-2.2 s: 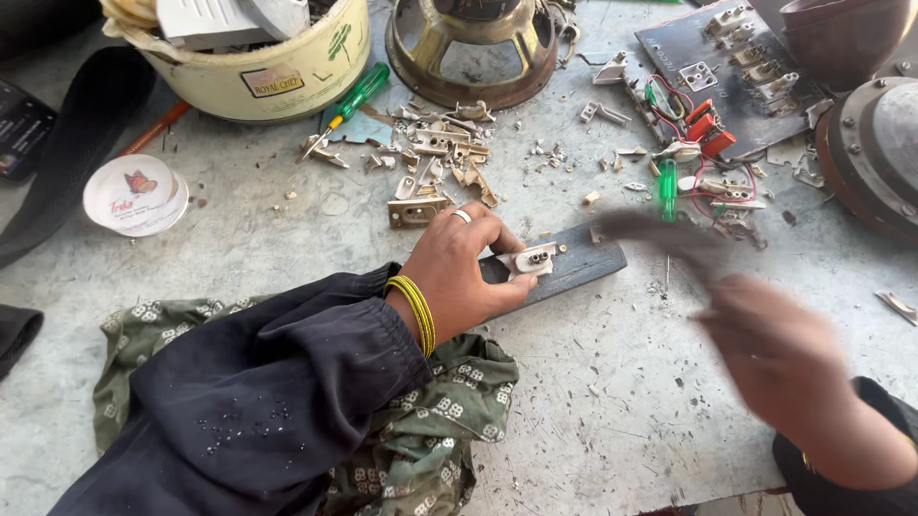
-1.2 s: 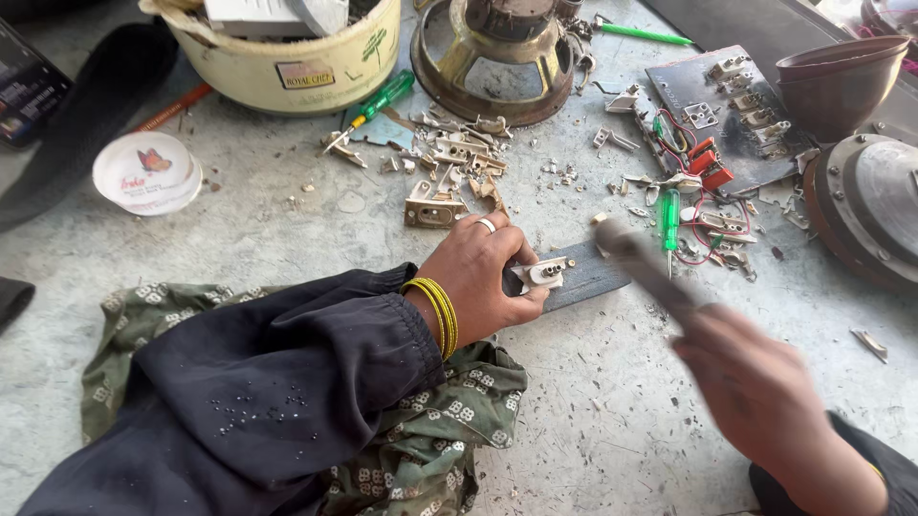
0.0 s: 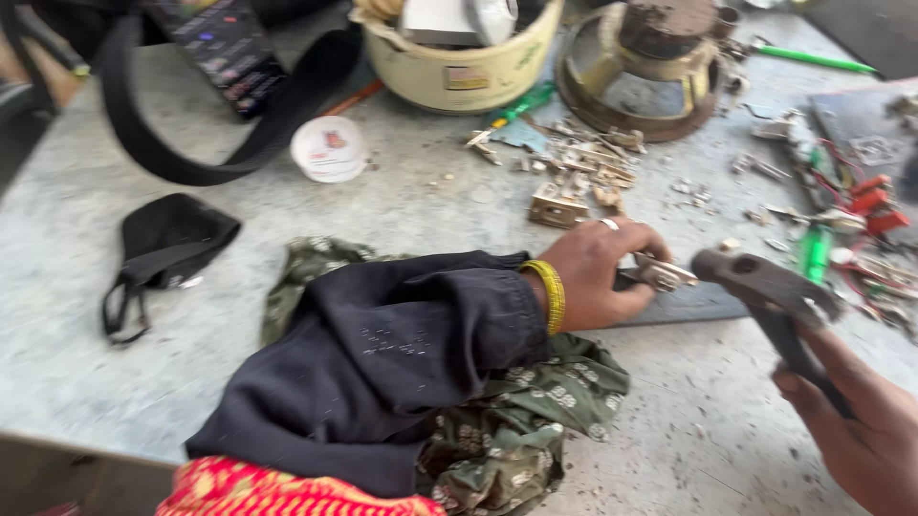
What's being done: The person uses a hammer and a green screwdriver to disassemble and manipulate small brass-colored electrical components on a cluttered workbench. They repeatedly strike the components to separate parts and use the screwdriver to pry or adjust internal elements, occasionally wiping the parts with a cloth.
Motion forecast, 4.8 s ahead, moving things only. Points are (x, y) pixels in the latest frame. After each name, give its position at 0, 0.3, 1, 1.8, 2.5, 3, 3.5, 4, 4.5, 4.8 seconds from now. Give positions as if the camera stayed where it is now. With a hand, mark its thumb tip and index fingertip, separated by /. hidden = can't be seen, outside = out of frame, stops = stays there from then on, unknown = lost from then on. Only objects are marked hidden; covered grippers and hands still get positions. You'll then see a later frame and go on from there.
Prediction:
claw hammer with dark handle: (782, 330) (787, 330) (770, 340) (822, 317) (836, 286) (854, 326) stops
small white switch with brass insert: (664, 274) (668, 275) (671, 281) (672, 273) (684, 272) stops
tiny dark metal screw piece: hidden hidden hidden hidden hidden (686, 357) (701, 355) (702, 366) hidden hidden
left hand: (648, 284)/(661, 259) (653, 284)/(672, 261) (661, 301)/(667, 274) (661, 294)/(666, 251) (636, 381)/(619, 353) (680, 369)/(685, 343) (687, 366)/(685, 335) (677, 368)/(690, 342) (685, 273)/(705, 257) (714, 38)/(737, 17)
right hand: (786, 383)/(797, 322) (792, 382)/(804, 322) (801, 398)/(798, 340) (831, 366)/(860, 297) (854, 331)/(879, 278) (690, 383)/(696, 351) (709, 385)/(721, 354) (710, 375)/(720, 351) (730, 365)/(726, 335) (733, 363)/(732, 329)

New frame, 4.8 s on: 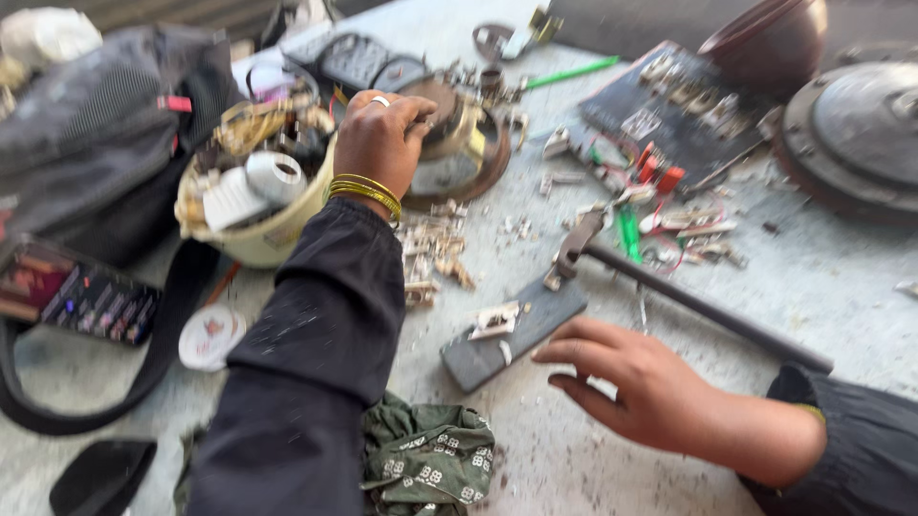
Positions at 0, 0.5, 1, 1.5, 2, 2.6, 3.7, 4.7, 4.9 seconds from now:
claw hammer with dark handle: (671, 292) (671, 292) (671, 292) (671, 292) (623, 269) (636, 249) (580, 353) (614, 254) (638, 262)
small white switch with brass insert: (495, 321) (495, 321) (495, 321) (495, 321) (495, 321) (502, 334) (491, 340) (491, 325) (486, 326)
left hand: (428, 127)/(432, 108) (431, 103)/(431, 89) (461, 105)/(461, 103) (421, 112)/(425, 112) (422, 251)/(416, 220) (491, 362)/(485, 328) (488, 363)/(482, 333) (465, 326)/(470, 312) (467, 333)/(472, 303)
right hand: (558, 388)/(537, 360) (563, 382)/(548, 357) (556, 386)/(542, 362) (558, 388)/(540, 362) (611, 292)/(609, 257) (643, 264)/(634, 235) (608, 382)/(566, 347) (648, 288)/(626, 233) (650, 278)/(633, 233)

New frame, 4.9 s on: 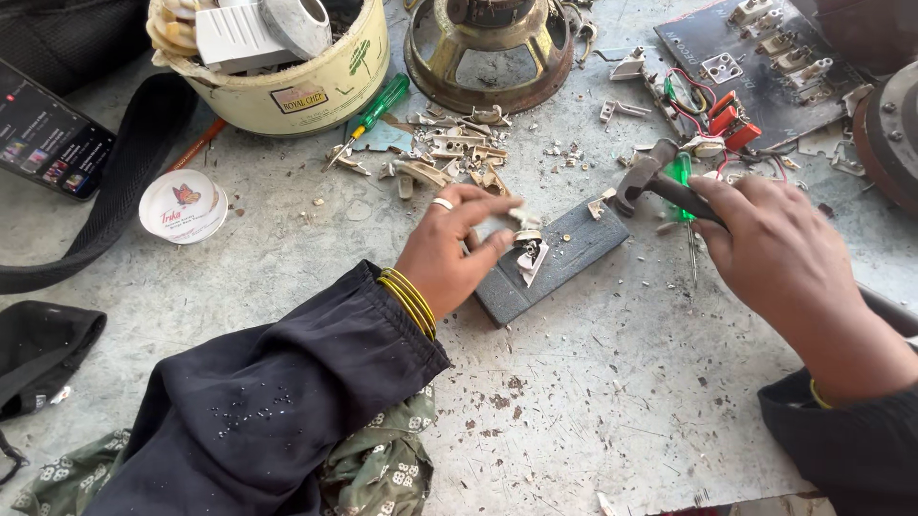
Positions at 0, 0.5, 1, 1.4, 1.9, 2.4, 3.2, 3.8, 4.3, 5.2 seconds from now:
claw hammer with dark handle: (696, 205) (734, 233) (734, 233) (734, 233) (707, 211) (648, 223) (626, 266) (620, 268) (667, 224) (704, 222)
small white switch with brass insert: (528, 236) (506, 249) (549, 261) (556, 259) (542, 254) (537, 249) (539, 246) (542, 245) (538, 239) (571, 275)
left hand: (508, 239)/(518, 209) (511, 248)/(511, 241) (537, 280)/(549, 250) (547, 276)/(560, 246) (534, 271)/(541, 245) (533, 268)/(527, 247) (530, 260)/(538, 231) (529, 265)/(551, 226) (533, 261)/(543, 226) (565, 306)/(583, 261)
right hand: (697, 225)/(695, 176) (556, 297)/(558, 276) (566, 275)/(564, 247) (566, 278)/(573, 260) (693, 230)/(704, 182) (672, 269)/(660, 210) (658, 308)/(634, 251) (652, 307)/(619, 258) (682, 260)/(665, 200) (595, 308)/(596, 287)

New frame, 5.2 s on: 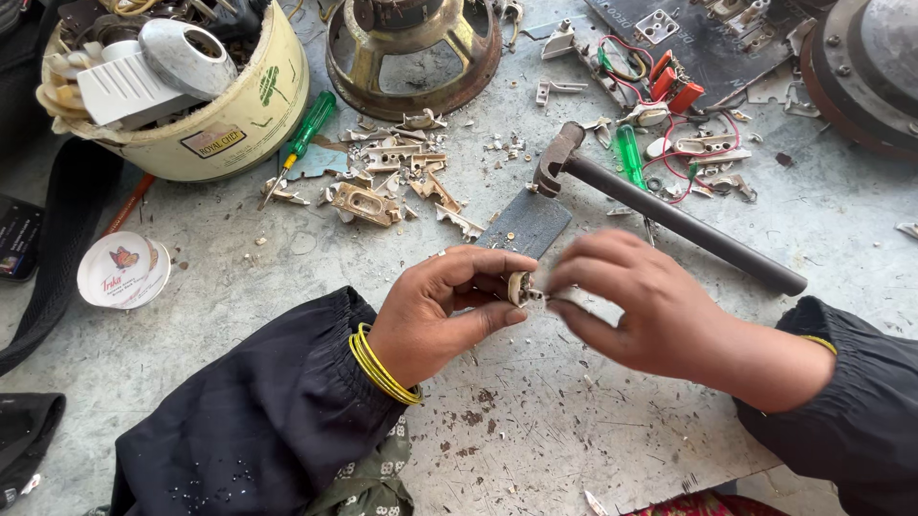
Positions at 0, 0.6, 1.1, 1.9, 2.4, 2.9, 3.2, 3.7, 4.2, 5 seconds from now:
left hand: (519, 320)/(532, 268) (524, 323)/(534, 270) (527, 328)/(536, 278) (517, 323)/(526, 289) (522, 324)/(532, 289) stops
right hand: (556, 314)/(551, 293) (554, 313)/(549, 287) (556, 319)/(553, 294) (548, 327)/(549, 298) (543, 331)/(548, 296) (548, 320)/(550, 293) (543, 319)/(549, 298) (547, 325)/(557, 283) (540, 313)/(540, 292) (540, 309)/(547, 296)

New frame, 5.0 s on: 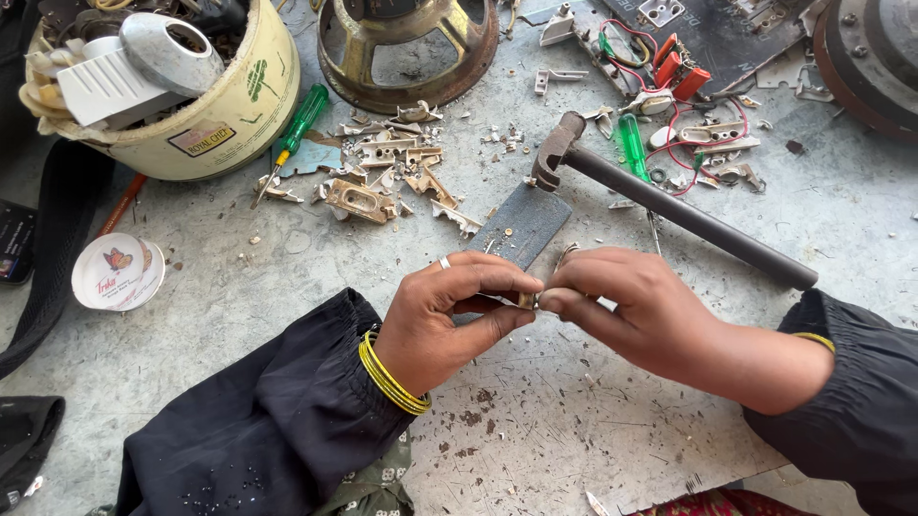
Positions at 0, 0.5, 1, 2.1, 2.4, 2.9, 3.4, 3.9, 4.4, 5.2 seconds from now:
small white switch with brass insert: (526, 300) (520, 292) (522, 290) (475, 265) stops
small metal terminal with screw: (538, 301) (538, 294) (540, 292) (573, 301) (562, 301) (547, 328) (545, 314) (553, 308) hidden hidden
left hand: (520, 318)/(535, 285) (516, 315)/(529, 280) (518, 315)/(530, 281) (486, 285)/(486, 243) (532, 327)/(527, 297) (530, 342)/(521, 320) (537, 321)/(564, 288) (543, 313)/(567, 288) (446, 161)/(456, 133) outside
right hand: (543, 308)/(550, 295) (547, 335)/(547, 276) (547, 331)/(550, 282) (591, 315)/(568, 300) (579, 309)/(558, 292) (581, 319)/(561, 305) (575, 335)/(552, 316) (579, 321)/(558, 297) (594, 308)/(589, 289) (592, 302)/(585, 282)

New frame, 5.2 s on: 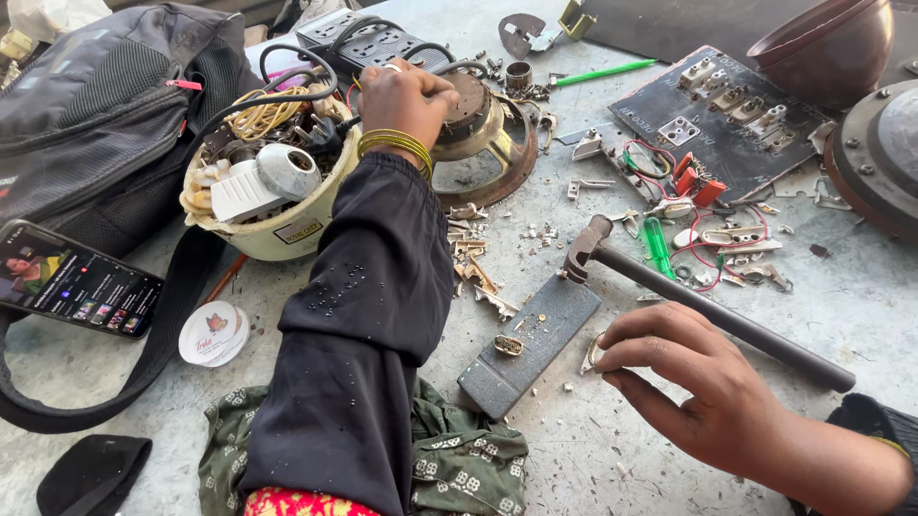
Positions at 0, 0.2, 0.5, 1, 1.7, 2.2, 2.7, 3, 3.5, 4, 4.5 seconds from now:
left hand: (454, 98)/(446, 94) (464, 101)/(453, 99) (479, 127)/(472, 121) (467, 135)/(470, 112) (463, 132)/(467, 122) (461, 142)/(472, 123) (471, 131)/(473, 114) (471, 133)/(476, 122) (481, 124)/(478, 116) (470, 135)/(485, 110) (645, 269)/(674, 234)
right hand: (614, 383)/(604, 364) (614, 385)/(602, 365) (615, 384)/(605, 364) (613, 383)/(604, 362) (617, 377)/(607, 359) (615, 378)/(607, 362) (614, 380)/(607, 363) (616, 379)/(609, 362) (618, 378)/(613, 363) (622, 378)/(616, 358) (676, 260)/(666, 250)

